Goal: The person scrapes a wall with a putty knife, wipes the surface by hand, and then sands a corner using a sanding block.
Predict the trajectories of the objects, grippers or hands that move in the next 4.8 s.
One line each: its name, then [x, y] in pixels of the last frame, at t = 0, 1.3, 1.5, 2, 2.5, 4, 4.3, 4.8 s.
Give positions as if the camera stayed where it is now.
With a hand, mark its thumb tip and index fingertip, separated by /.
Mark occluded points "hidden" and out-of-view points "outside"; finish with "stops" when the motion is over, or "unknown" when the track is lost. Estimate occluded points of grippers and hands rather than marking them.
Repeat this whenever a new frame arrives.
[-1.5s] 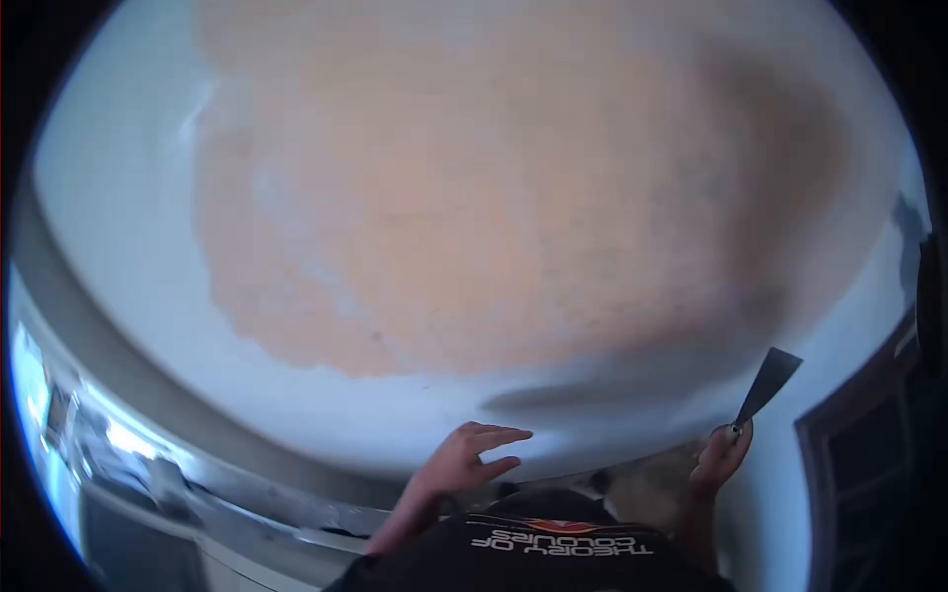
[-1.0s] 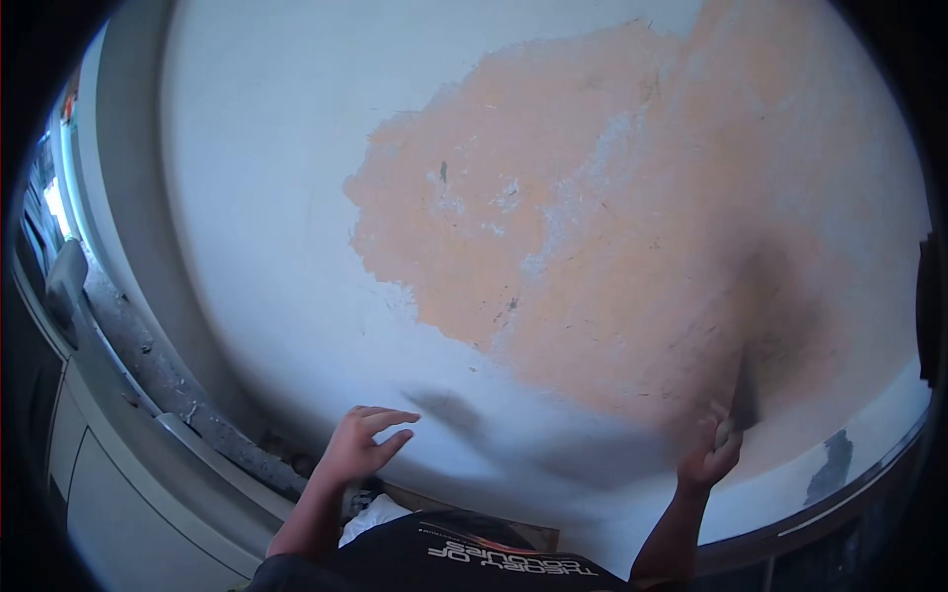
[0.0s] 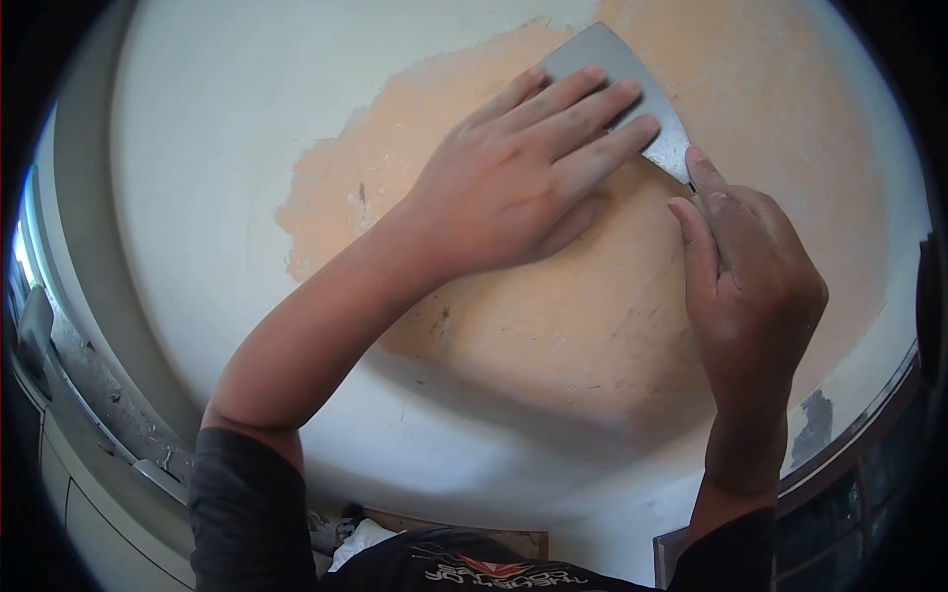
putty knife with cream handle: [664, 145] [652, 147] [647, 148] [644, 146] [626, 264] [553, 453] [529, 440] [607, 485]
left hand: [591, 194]/[650, 126] [573, 99]/[637, 75] [570, 94]/[634, 73] [576, 96]/[626, 72] [541, 196]/[579, 120] [442, 418]/[455, 384] [427, 439]/[447, 407] [467, 438]/[465, 393]
right hand: [694, 213]/[698, 167] [696, 248]/[677, 163] [685, 254]/[670, 172] [682, 254]/[670, 170] [675, 349]/[671, 300] [545, 477]/[563, 469] [525, 459]/[545, 453] [602, 501]/[615, 500]

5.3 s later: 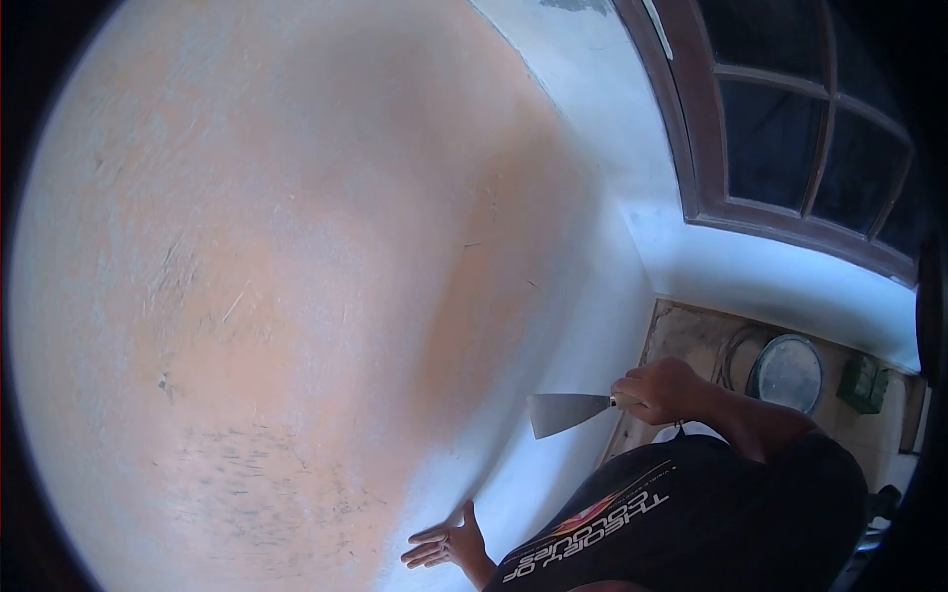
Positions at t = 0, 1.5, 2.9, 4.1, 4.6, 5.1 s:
putty knife with cream handle: [590, 406] [569, 231] [588, 150] [216, 441] [233, 433] [378, 434]
left hand: [473, 499]/[410, 540] [426, 437]/[378, 427] [425, 430]/[381, 421] [371, 574]/[327, 591] [373, 584]/outside [420, 573]/outside
right hand: [629, 412]/[620, 392] [579, 276]/[578, 246] [592, 172]/[587, 158] [271, 485]/[236, 438] [285, 478]/[243, 432] [415, 461]/[380, 438]

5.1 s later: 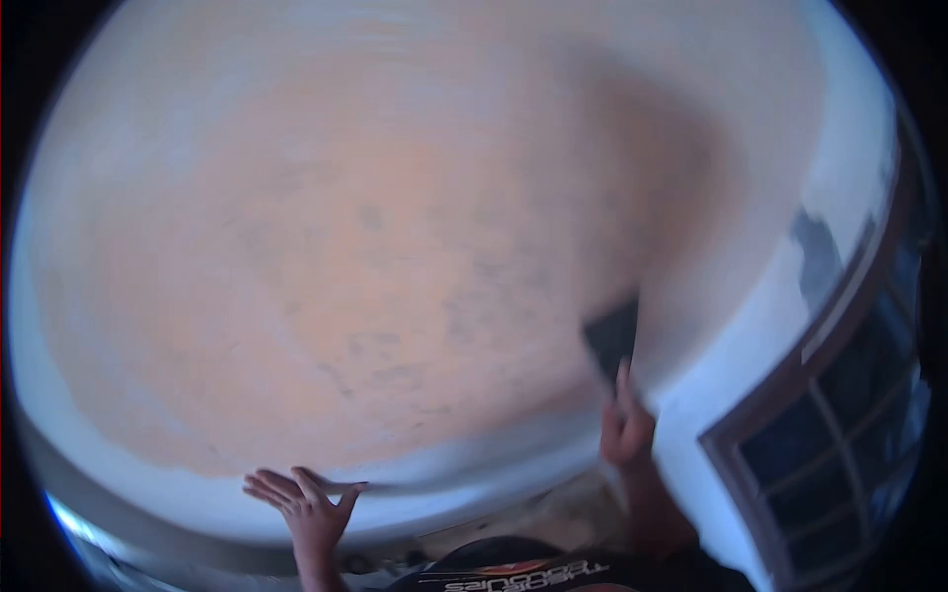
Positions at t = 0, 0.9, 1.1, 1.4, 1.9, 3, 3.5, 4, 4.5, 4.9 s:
putty knife with cream handle: [615, 358] [656, 369] [736, 270] [643, 371] [636, 390] [636, 408] [623, 427] [618, 426] [577, 472] [575, 455]
left hand: [356, 484]/[289, 468] [453, 409]/[383, 374] [467, 396]/[405, 360] [463, 401]/[403, 366] [468, 399]/[418, 365] [477, 409]/[437, 368] unknown
right hand: [611, 399]/[621, 362] [652, 397]/[672, 363] [723, 314]/[740, 275] [637, 413]/[653, 379] [624, 431]/[648, 396] [635, 407]/[627, 406] [629, 421]/[615, 428] [618, 421]/[609, 428] [581, 499]/[599, 466] [583, 477]/[586, 457]

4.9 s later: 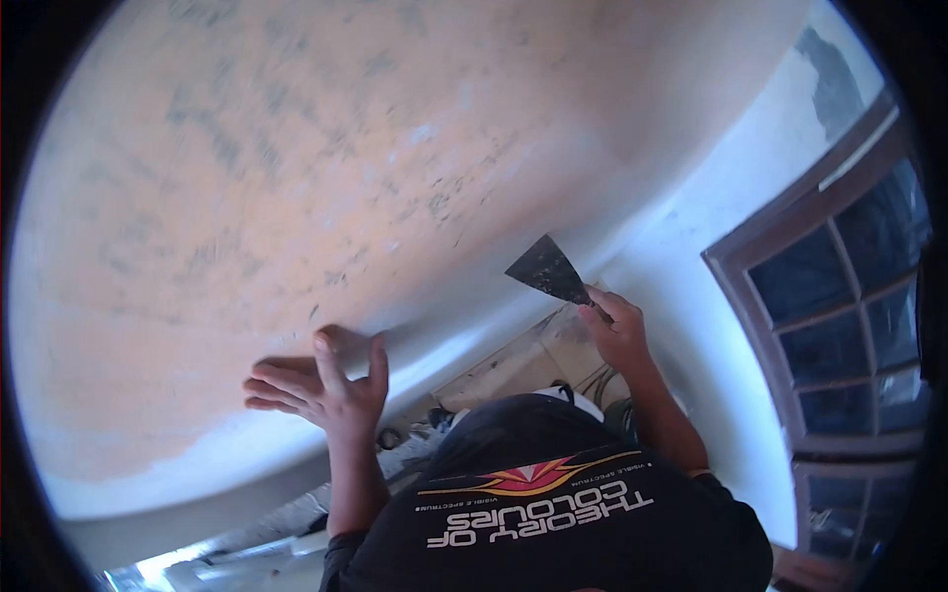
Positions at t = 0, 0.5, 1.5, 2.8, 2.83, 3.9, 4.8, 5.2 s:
putty knife with cream handle: [567, 286] [555, 279] [577, 278] [616, 258] [617, 256] [614, 235] [638, 242] [629, 240]
left hand: [375, 340]/[316, 328] [414, 325]/[324, 303] [456, 284]/[388, 251] [443, 342]/[382, 321] [444, 348]/[382, 326] [585, 260]/[589, 230] [593, 237]/[625, 233] [581, 235]/[592, 222]
right hand: [582, 313]/[582, 287] [574, 303]/[572, 278] [596, 303]/[596, 278] [635, 287]/[631, 260] [637, 289]/[633, 262] [659, 245]/[636, 238] [695, 262]/[680, 236] [682, 263]/[680, 244]

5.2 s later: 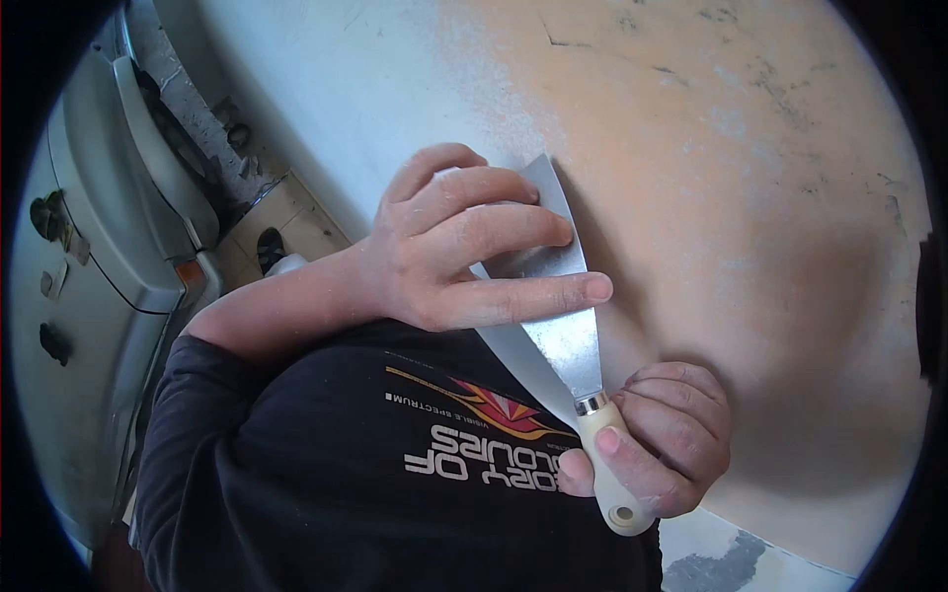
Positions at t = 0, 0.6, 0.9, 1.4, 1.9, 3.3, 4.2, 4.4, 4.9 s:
putty knife with cream handle: [575, 352] [558, 336] [558, 335] [557, 329] [555, 317] [540, 317] [542, 313] stops
left hand: [553, 277]/[593, 285] [526, 267]/[573, 250] [521, 268]/[570, 232] [501, 306]/[545, 232] [511, 288]/[543, 211] [506, 276]/[535, 203] [503, 274]/[537, 198] [504, 273]/[537, 196] [501, 274]/[530, 197]
right hand: [558, 454]/[597, 443] [541, 427]/[575, 429] [545, 416]/[575, 423] [546, 416]/[571, 420] [552, 392]/[572, 390] [530, 388]/[547, 395] [535, 393]/[554, 392] [532, 394]/[552, 393] [529, 386]/[547, 388]

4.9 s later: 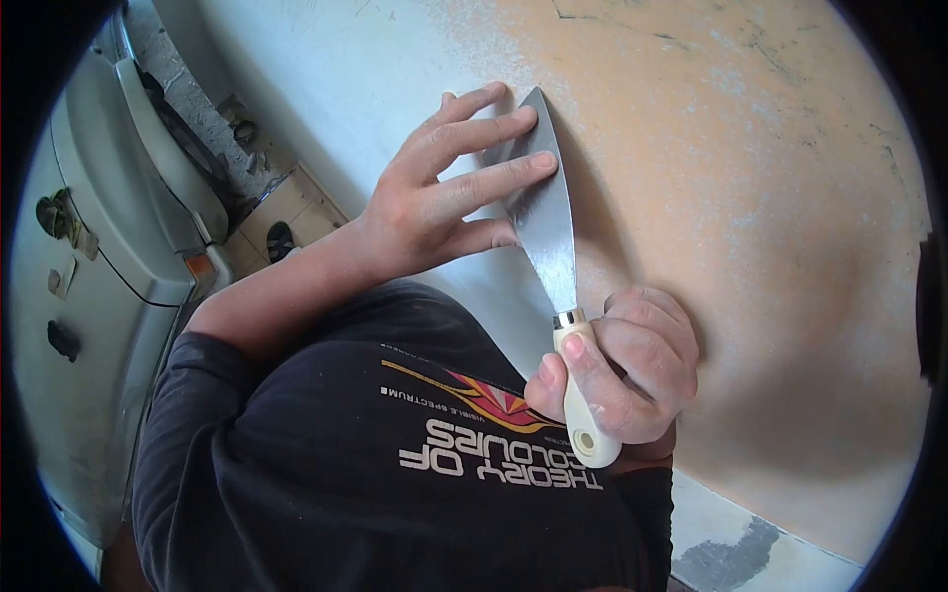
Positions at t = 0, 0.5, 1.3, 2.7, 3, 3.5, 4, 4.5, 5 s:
left hand: [518, 246]/[545, 166] [523, 245]/[551, 168] [529, 250]/[553, 164] [520, 232]/[547, 149] [524, 244]/[541, 151] [524, 245]/[547, 160] [516, 237]/[536, 152] [510, 232]/[528, 148] [510, 229]/[530, 145]

